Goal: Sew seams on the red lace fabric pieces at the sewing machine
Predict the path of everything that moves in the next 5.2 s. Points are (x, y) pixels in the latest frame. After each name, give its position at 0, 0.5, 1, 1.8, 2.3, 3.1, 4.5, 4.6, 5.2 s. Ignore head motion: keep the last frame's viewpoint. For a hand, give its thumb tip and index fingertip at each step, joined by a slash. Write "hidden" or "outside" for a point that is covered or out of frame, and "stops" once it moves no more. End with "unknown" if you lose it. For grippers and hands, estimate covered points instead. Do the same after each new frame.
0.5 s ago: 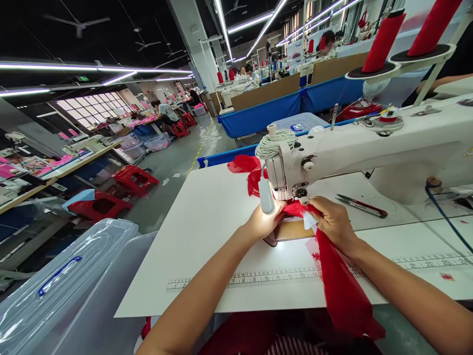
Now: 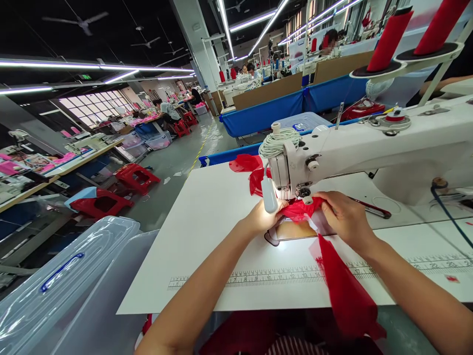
red lace fabric piece with white lining: (299, 210) (299, 212) (297, 221) (300, 222) (300, 223) (299, 225) (298, 221) stops
left hand: (277, 214)/(282, 218) (281, 217)/(280, 220) (289, 225)/(284, 228) (297, 241)/(293, 227) (315, 252)/(297, 222) (305, 243)/(291, 219) (310, 249)/(290, 219) (309, 248)/(289, 218) (283, 223)/(291, 230)
right hand: (326, 207)/(311, 198) (310, 209)/(312, 219) (301, 221)/(300, 227) (316, 228)/(295, 225) (315, 228)/(299, 226) (316, 225)/(296, 220) (306, 216)/(306, 228) (305, 217)/(305, 227) (311, 226)/(293, 221)

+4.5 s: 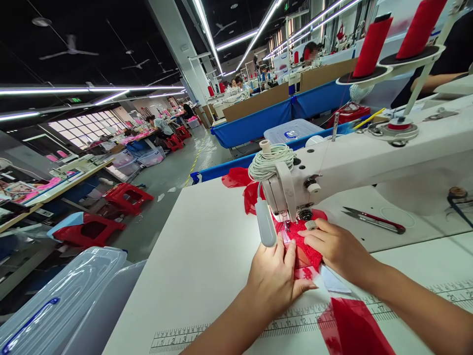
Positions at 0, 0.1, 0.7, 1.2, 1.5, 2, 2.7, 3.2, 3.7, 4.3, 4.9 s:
red lace fabric piece with white lining: (303, 247) (303, 247) (303, 244) (293, 236) (293, 238) (297, 236) (297, 238) (297, 240) (296, 237) (293, 234) (293, 233)
left hand: (321, 285)/(293, 243) (320, 283)/(292, 241) (286, 252)/(296, 260) (281, 252)/(290, 249) (288, 245)/(288, 252) (288, 252)/(291, 262) (317, 286)/(299, 264) (317, 287)/(298, 265) (312, 281)/(298, 253) (329, 304)/(299, 253) (325, 298)/(297, 248)
right hand: (311, 241)/(313, 254) (311, 241)/(312, 254) (318, 252)/(297, 246) (304, 241)/(303, 251) (309, 242)/(299, 245) (321, 249)/(306, 257) (325, 246)/(315, 259) (323, 248)/(313, 261) (311, 244)/(314, 256) (312, 245)/(304, 249) (310, 241)/(306, 248)

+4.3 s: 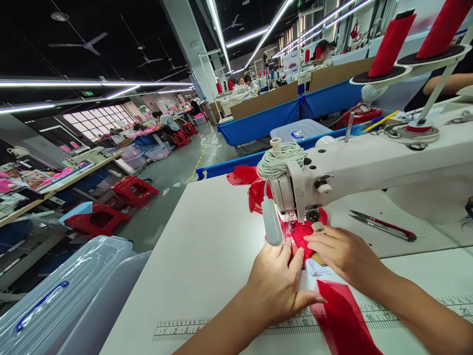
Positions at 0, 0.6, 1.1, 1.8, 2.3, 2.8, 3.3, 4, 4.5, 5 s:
left hand: (334, 306)/(303, 254) (329, 300)/(301, 249) (321, 284)/(296, 245) (288, 243)/(294, 248) (287, 245)/(290, 253) (281, 246)/(284, 256) (283, 236)/(289, 242) (292, 240)/(293, 253) (291, 239)/(291, 251) (291, 238)/(292, 248)
right hand: (317, 247)/(308, 250) (315, 242)/(311, 249) (314, 239)/(307, 245) (310, 242)/(306, 245) (378, 237)/(363, 232) (370, 233)/(358, 230) (303, 238)/(297, 238) (307, 238)/(301, 242) (311, 256)/(316, 266) (306, 246)/(303, 254)

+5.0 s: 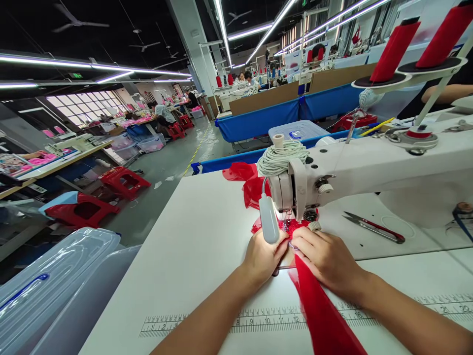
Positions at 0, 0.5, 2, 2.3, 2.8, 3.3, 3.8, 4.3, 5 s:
red lace fabric piece with white lining: (293, 228) (294, 228) (291, 228) (290, 228) (287, 227) (286, 226) (285, 225) (284, 224) (281, 220)
left hand: (286, 237)/(286, 247) (284, 246)/(287, 257) (311, 274)/(292, 244) (309, 271)/(289, 240) (320, 281)/(292, 239) (316, 274)/(290, 237) (316, 275)/(295, 228) (312, 269)/(295, 227) (296, 256)/(287, 226)
right hand: (300, 245)/(297, 253) (302, 256)/(304, 262) (304, 247)/(301, 256) (304, 243)/(300, 252) (306, 241)/(300, 251) (310, 240)/(308, 255) (308, 238)/(302, 248) (307, 236)/(303, 246) (304, 236)/(305, 249)

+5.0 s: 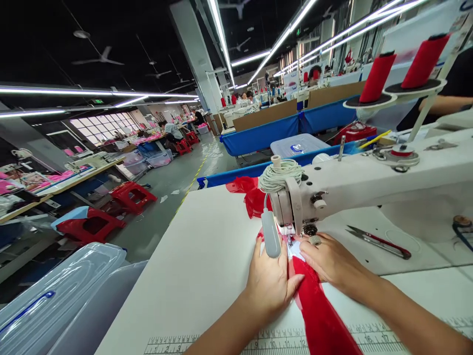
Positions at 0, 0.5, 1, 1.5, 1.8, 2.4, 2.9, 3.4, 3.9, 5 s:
red lace fabric piece with white lining: (284, 235) (264, 231) (262, 221) stops
sheer red mesh fabric panel: (321, 316) (321, 316) (321, 316) outside outside outside outside outside outside outside
right hand: (308, 250)/(310, 264) (308, 238)/(299, 246) (312, 235)/(302, 237) (323, 269)/(332, 282) (338, 337)/(348, 350) (344, 301)/(334, 305) (324, 333)/outside (347, 305)/(330, 286) (334, 294)/(317, 314) (315, 282)/(310, 275)

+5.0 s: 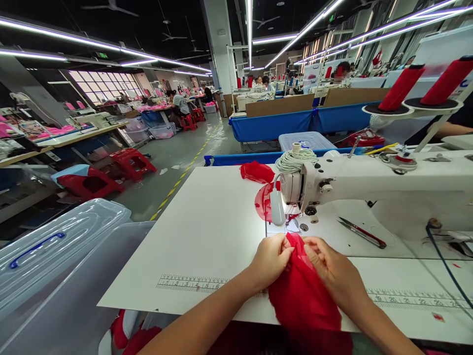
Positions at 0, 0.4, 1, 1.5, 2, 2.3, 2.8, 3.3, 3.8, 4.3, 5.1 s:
sheer red mesh fabric panel: (303, 294) (307, 293) (308, 285) (304, 284) (306, 282) (304, 283) (304, 283) (305, 283) (306, 281) stops
left hand: (291, 249)/(286, 254) (289, 248)/(284, 249) (284, 235)/(279, 241) (279, 235)/(280, 237) (284, 232)/(276, 237) (288, 224)/(280, 229) (285, 230)/(285, 227) (282, 229)/(284, 218) (282, 228)/(284, 218) (293, 248)/(291, 234) (289, 246)/(289, 233)
right hand: (304, 251)/(300, 247) (304, 240)/(293, 241) (300, 235)/(289, 228) (301, 233)/(292, 237) (302, 235)/(292, 237) (302, 233)/(296, 240) (299, 235)/(290, 238) (299, 232)/(294, 240) (300, 230)/(292, 236) stops

